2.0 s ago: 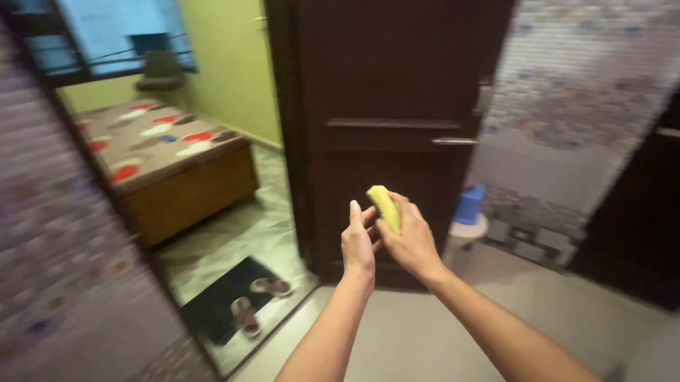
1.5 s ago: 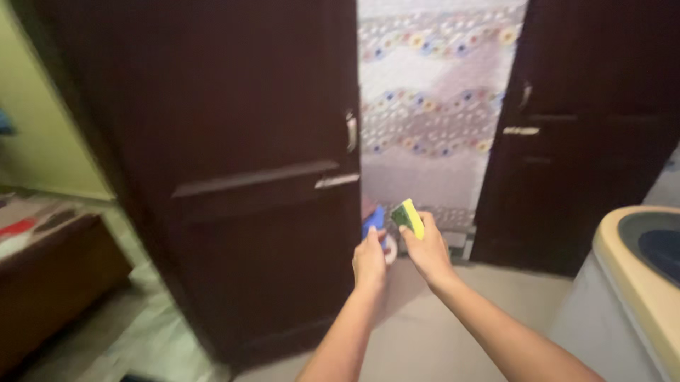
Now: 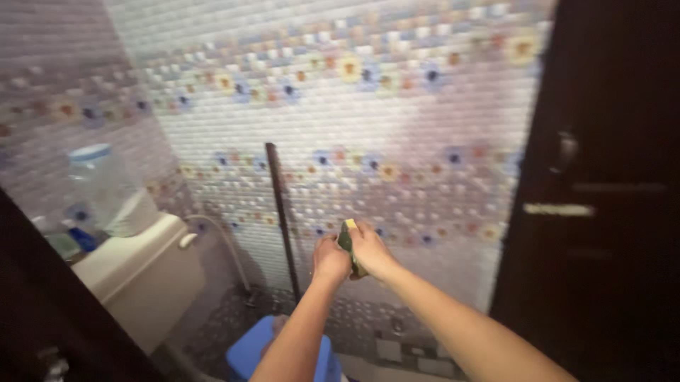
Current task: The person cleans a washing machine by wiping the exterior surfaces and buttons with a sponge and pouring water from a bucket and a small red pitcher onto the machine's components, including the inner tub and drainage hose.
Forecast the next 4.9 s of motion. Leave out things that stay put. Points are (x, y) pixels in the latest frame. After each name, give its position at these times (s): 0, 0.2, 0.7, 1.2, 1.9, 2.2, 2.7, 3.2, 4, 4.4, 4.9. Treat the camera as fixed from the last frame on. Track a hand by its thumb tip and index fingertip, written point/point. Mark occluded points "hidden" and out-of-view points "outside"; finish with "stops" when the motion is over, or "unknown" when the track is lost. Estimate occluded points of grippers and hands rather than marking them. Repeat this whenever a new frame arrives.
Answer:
yellow and green sponge: (350, 240) (319, 215) (269, 171) (207, 164) (102, 146) (93, 154) (147, 127) (199, 128) outside hidden hidden
clear plastic detergent jar: (112, 193) (112, 193) (112, 193) (112, 193) (117, 198) (127, 202) (160, 183) (202, 217) hidden hidden hidden
blue-rimmed jar lid: (90, 153) (90, 153) (90, 153) (90, 153) (90, 152) (95, 162) (145, 137) (191, 132) hidden hidden hidden
left hand: (343, 245)/(335, 234) (303, 218)/(295, 208) (251, 188)/(228, 185) (181, 186)/(138, 189) (117, 186)/(59, 187) (132, 188)/(78, 186) (171, 173)/(113, 167) (214, 184)/(136, 196) unknown
right hand: (354, 228)/(350, 229) (312, 207)/(314, 208) (265, 173)/(260, 167) (208, 174)/(201, 155) (96, 164)/(101, 140) (95, 173)/(95, 148) (139, 141)/(143, 130) (181, 120)/(173, 137) unknown

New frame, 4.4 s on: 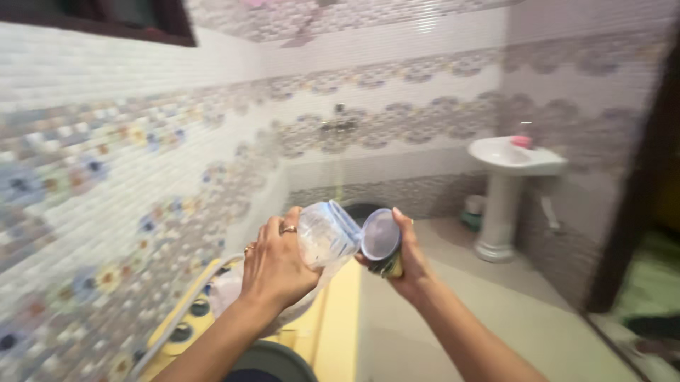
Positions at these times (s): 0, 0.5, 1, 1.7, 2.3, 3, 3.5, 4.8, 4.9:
yellow and green sponge: (389, 266) (317, 252) (304, 249) (305, 245) (301, 258) (297, 262) (298, 262) (272, 225) (266, 224)
clear plastic detergent jar: (285, 265) (232, 250) (236, 236) (251, 266) (248, 269) (248, 265) (246, 272) (243, 294) (246, 293)
blue-rimmed jar lid: (380, 235) (309, 232) (296, 235) (293, 231) (291, 246) (289, 251) (291, 250) (262, 233) (251, 233)
left hand: (320, 262)/(295, 206) (260, 249)/(268, 207) (268, 239)/(274, 205) (265, 236)/(251, 223) (261, 236)/(258, 250) (265, 231)/(257, 249) (260, 235)/(251, 245) (244, 278)/(213, 264) (250, 277)/(218, 259)
right hand: (399, 210)/(374, 224) (318, 208)/(298, 220) (302, 212)/(283, 223) (297, 209)/(274, 226) (289, 225)/(272, 242) (284, 231)/(266, 245) (290, 229)/(270, 244) (262, 230)/(258, 230) (259, 238)/(248, 224)

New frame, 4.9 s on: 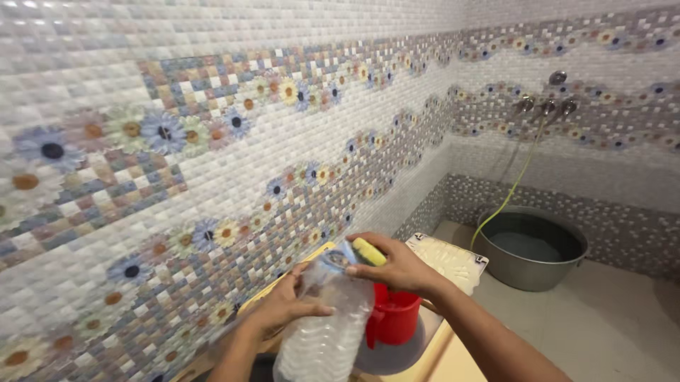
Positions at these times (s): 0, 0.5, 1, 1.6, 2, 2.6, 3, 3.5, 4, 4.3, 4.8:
yellow and green sponge: (369, 251) (362, 274) outside hidden hidden hidden hidden hidden hidden hidden hidden
clear plastic detergent jar: (324, 320) (315, 367) outside hidden hidden hidden hidden hidden hidden hidden hidden
blue-rimmed jar lid: (347, 255) (314, 299) outside hidden hidden hidden hidden hidden hidden hidden hidden
left hand: (328, 312)/(311, 262) (348, 341)/(330, 270) outside/(476, 351) unknown
right hand: (350, 272)/(348, 240) (336, 297)/(348, 259) outside unknown

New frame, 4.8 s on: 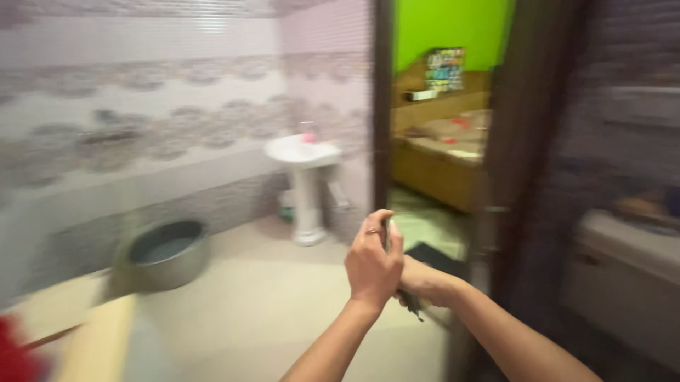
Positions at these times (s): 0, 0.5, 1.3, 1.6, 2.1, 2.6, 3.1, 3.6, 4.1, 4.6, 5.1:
yellow and green sponge: (408, 298) (112, 346) outside (0, 370) (175, 221) (262, 234) (185, 275) (143, 312) outside outside outside
small red plastic pitcher: (11, 350) (11, 350) (11, 350) (11, 350) (11, 350) outside outside outside outside outside outside
round grey and blue washing machine lid: outside outside outside outside (28, 251) (168, 249) (98, 294) (53, 332) (58, 324) stops
left hand: (393, 226)/(389, 213) outside outside outside outside (32, 311)/outside outside outside outside outside outside
right hand: (380, 276)/(381, 280) (95, 377)/(103, 371) outside outside (152, 231)/(156, 226) (246, 242)/(252, 236) (169, 285)/(186, 273) (125, 321)/(131, 313) outside outside outside

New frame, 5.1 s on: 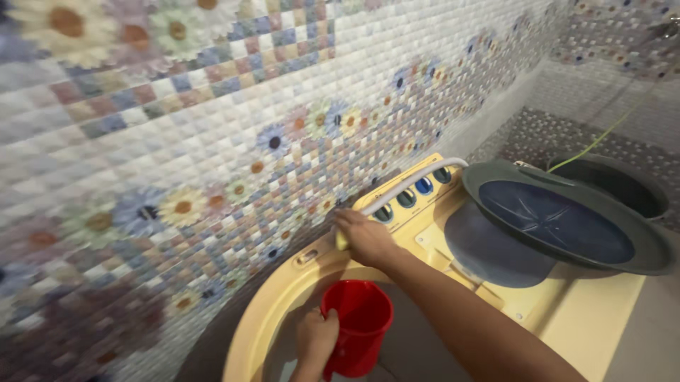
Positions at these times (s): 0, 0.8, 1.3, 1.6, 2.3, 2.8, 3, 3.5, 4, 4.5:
yellow and green sponge: (342, 238) (332, 234) (348, 235) (340, 233) (383, 258) (415, 312) (418, 332) (425, 344) stops
small red plastic pitcher: (356, 326) (359, 315) (359, 317) (361, 318) (365, 315) (374, 329) (375, 333) (373, 354) stops
white corrugated hose: (406, 184) (411, 176) (397, 175) (410, 176) (425, 200) (440, 241) (442, 247) (449, 256) stops
left hand: (333, 308)/(327, 314) (334, 288)/(338, 298) (328, 298)/(333, 301) (328, 301)/(329, 300) (336, 303)/(339, 300) (345, 323)/(344, 304) (348, 331)/(343, 314) (351, 344)/(346, 329) (353, 347)/(348, 327) (354, 342)/(351, 327)
right hand: (349, 245)/(338, 217) (348, 236)/(347, 231) (352, 235)/(333, 224) (352, 232)/(346, 227) (386, 266)/(373, 258) (427, 321)/(394, 291) (425, 342)/(398, 309) (422, 342)/(406, 319) stops

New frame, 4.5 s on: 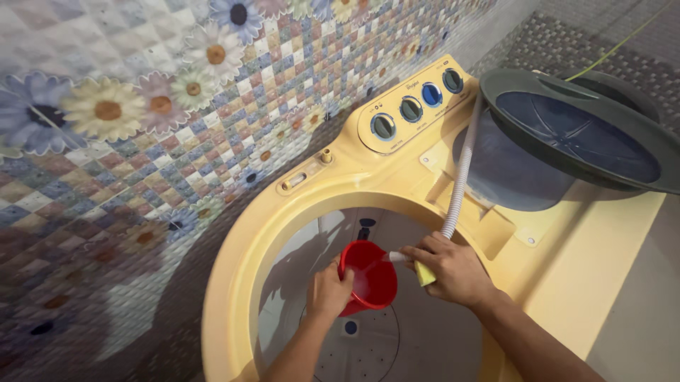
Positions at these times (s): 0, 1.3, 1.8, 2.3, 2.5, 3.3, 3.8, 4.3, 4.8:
yellow and green sponge: (425, 274) (425, 275) (430, 253) (477, 217) (465, 223) (494, 165) (500, 177) (496, 193) (495, 209)
small red plastic pitcher: (367, 277) (375, 282) (380, 262) (425, 227) (421, 221) (417, 199) (445, 150) (440, 151) (464, 130)
round grey and blue washing machine lid: (579, 135) (579, 135) (579, 135) (579, 135) (579, 135) (584, 122) (582, 127) (567, 140) (565, 148)
white corrugated hose: (461, 180) (462, 178) (466, 164) (501, 137) (493, 141) (453, 138) hidden hidden hidden
left hand: (349, 270)/(344, 255) (356, 271)/(354, 255) (356, 248)/(359, 236) (394, 201)/(399, 197) (395, 195)/(398, 195) (382, 183)/(384, 169) (416, 137)/(412, 126) (414, 139)/(413, 137) (434, 102)/(435, 128)
right hand: (420, 270)/(404, 249) (431, 282)/(405, 250) (446, 263)/(409, 235) (492, 231)/(448, 205) (467, 238)/(435, 204) (487, 175)/(507, 170) (520, 179)/(516, 181) (503, 204)/(510, 199) (505, 218)/(505, 210)

